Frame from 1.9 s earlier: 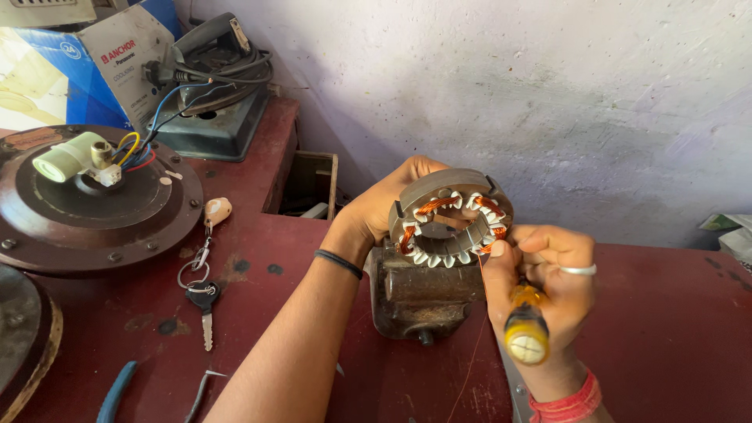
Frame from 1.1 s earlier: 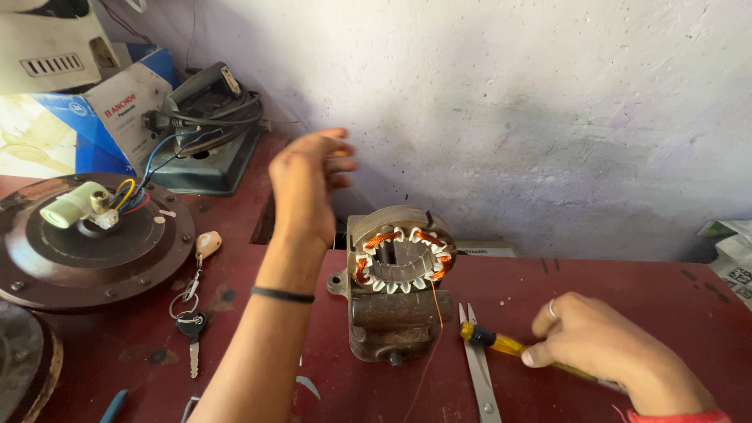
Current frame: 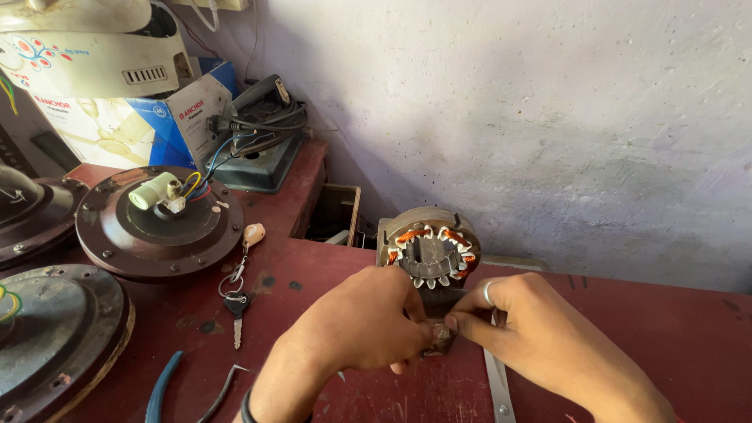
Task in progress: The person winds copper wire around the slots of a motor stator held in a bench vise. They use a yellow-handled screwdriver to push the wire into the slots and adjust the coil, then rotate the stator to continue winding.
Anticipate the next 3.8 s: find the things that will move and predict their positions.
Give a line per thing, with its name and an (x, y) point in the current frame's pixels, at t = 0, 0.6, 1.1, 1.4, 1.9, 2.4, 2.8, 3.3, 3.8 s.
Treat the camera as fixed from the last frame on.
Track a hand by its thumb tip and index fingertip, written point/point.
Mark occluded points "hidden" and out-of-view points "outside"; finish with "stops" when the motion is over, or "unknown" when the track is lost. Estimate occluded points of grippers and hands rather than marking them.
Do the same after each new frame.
copper wire strand: (439, 323) (422, 290) (438, 300) (437, 315) (423, 346) (447, 344) (430, 338) stops
left hand: (431, 339)/(406, 356) (380, 229)/(371, 242) (423, 343)/(411, 355) (429, 297)/(409, 336) (433, 287)/(418, 317) (379, 206)/(403, 216) (385, 211)/(428, 242) (374, 207)/(427, 247) (369, 199)/(427, 245)
right hand: (463, 327)/(458, 323) (451, 312)/(462, 318) (458, 304)/(467, 303) (437, 322)/(445, 325) (427, 326)/(426, 333) (436, 306)/(443, 305) (421, 286)/(425, 279) (422, 338)/(437, 331) (426, 347)/(432, 337)

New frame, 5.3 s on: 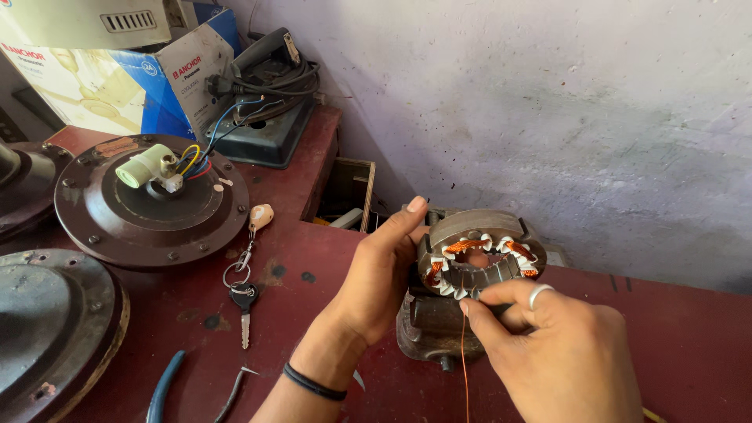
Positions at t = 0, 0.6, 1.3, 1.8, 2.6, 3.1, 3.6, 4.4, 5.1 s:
copper wire strand: (463, 352) (451, 356) (458, 364) (458, 361) (458, 361) (459, 353) (457, 360) (483, 364) (540, 337)
left hand: (415, 199)/(468, 248) (413, 200)/(465, 249) (416, 209)/(469, 261) (421, 215)/(466, 238) (415, 209)/(473, 260) (417, 216)/(470, 262) (483, 313)/(480, 267) (474, 312)/(477, 271) (474, 314)/(476, 268)
right hand: (469, 303)/(483, 297) (457, 317)/(455, 329) (446, 356)/(457, 380) (478, 320)/(485, 314) (503, 309)/(511, 299) (444, 360)/(468, 367) (454, 392)/(481, 411) (490, 420)/outside unknown

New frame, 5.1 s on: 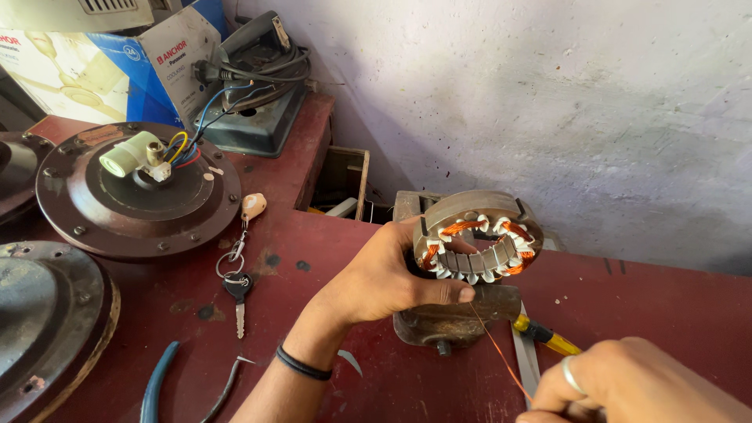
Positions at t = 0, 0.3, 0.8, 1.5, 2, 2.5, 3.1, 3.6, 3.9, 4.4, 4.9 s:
copper wire strand: (533, 322) (557, 311) (503, 304) (457, 263) outside outside outside (473, 386) (464, 384) (475, 380) (475, 380)
left hand: (469, 300)/(470, 254) (466, 303)/(469, 256) (413, 270)/(453, 218) (397, 184)/(468, 234) (408, 179)/(472, 241) (410, 184)/(466, 246) (407, 184)/(475, 239) (411, 189)/(475, 235) (412, 191)/(471, 238) (411, 199)/(465, 242) (408, 197)/(463, 239)

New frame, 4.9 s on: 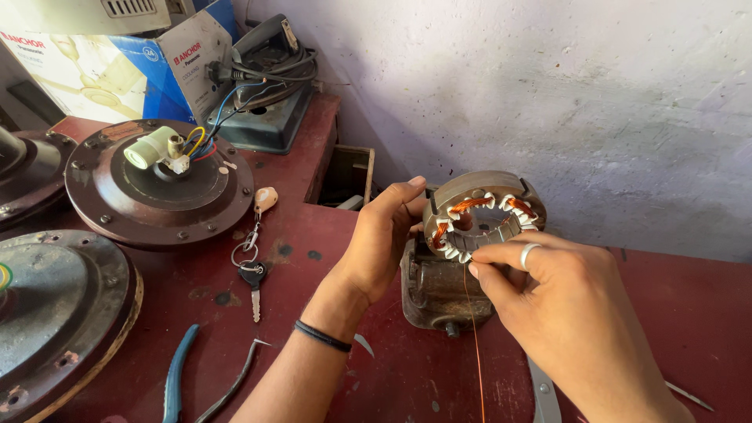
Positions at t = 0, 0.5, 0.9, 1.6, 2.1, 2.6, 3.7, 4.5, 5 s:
copper wire strand: (477, 343) (477, 343) (477, 343) (477, 343) (477, 343) (473, 348) (467, 352) (497, 347) (485, 357)
left hand: (416, 179)/(467, 219) (418, 209)/(463, 226) (416, 241)/(458, 232) (414, 246)/(464, 234) (487, 276)/(489, 232) (483, 285)/(480, 238) (476, 278)/(481, 223) stops
right hand: (483, 269)/(482, 252) (487, 323)/(475, 273) (492, 314)/(482, 270) (491, 335)/(475, 274) (500, 342)/(487, 276) (463, 346)/(493, 357) (464, 382)/(500, 397) (494, 348)/(499, 348) (485, 348)/(497, 345)

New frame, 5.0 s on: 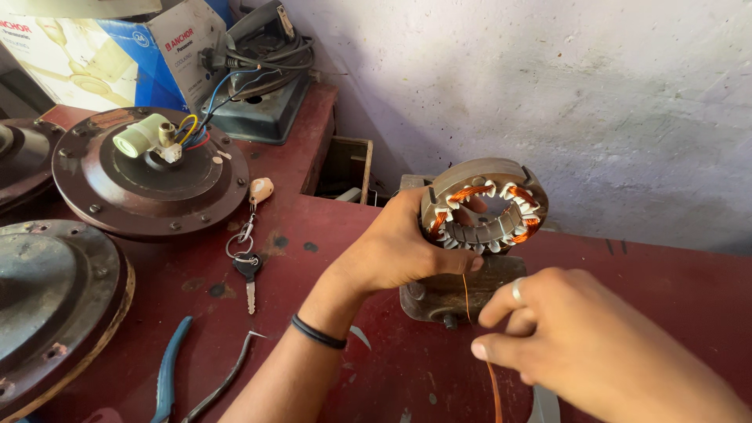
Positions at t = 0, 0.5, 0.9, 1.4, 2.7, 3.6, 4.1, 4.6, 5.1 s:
motor stator with copper coils: (483, 206) (485, 205) (492, 208) (489, 209) (491, 202) (513, 228) (502, 214) (516, 217) (515, 215)
copper wire strand: (484, 350) (470, 360) stops
left hand: (476, 268)/(481, 218) (474, 259)/(480, 214) (474, 264)/(487, 208) (468, 261)/(475, 221) (478, 252)/(479, 203) (481, 338)/(430, 253) (447, 339)/(420, 281) (466, 356)/(432, 258) (489, 315)/(443, 216)
right hand: (485, 342)/(497, 339) (502, 257)/(529, 183) (494, 259)/(498, 202) (495, 258)/(497, 197) (493, 251)/(503, 198) (519, 288)/(531, 223) (516, 270)/(550, 224) (527, 285)/(565, 238) (527, 281)/(560, 236)

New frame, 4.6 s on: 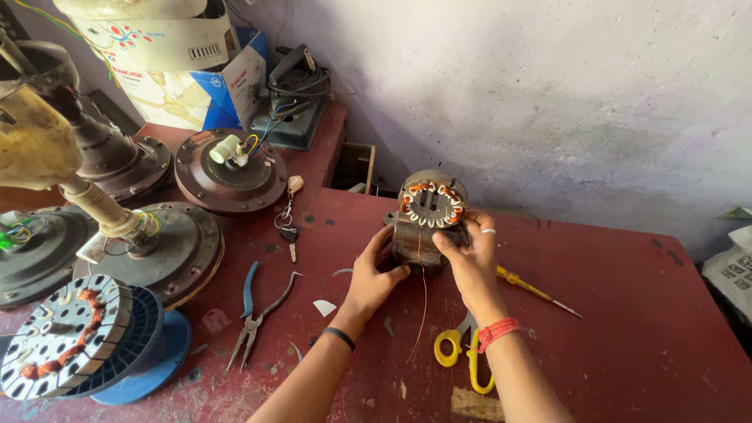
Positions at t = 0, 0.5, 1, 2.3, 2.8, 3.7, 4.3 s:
copper wire strand: (424, 302) (424, 302) (424, 302) (384, 263) (410, 268) (378, 329) (396, 373)
left hand: (407, 272)/(393, 224) (421, 253)/(400, 201) (412, 270)/(393, 230) (369, 259)/(381, 275) (418, 283)/(405, 263) (408, 226)/(415, 253) (415, 218)/(433, 235)
right hand: (436, 234)/(461, 211) (437, 233)/(460, 211) (442, 238)/(463, 215) (416, 260)/(419, 245) (417, 256)/(420, 242) (434, 235)/(438, 227) (454, 228)/(468, 199)

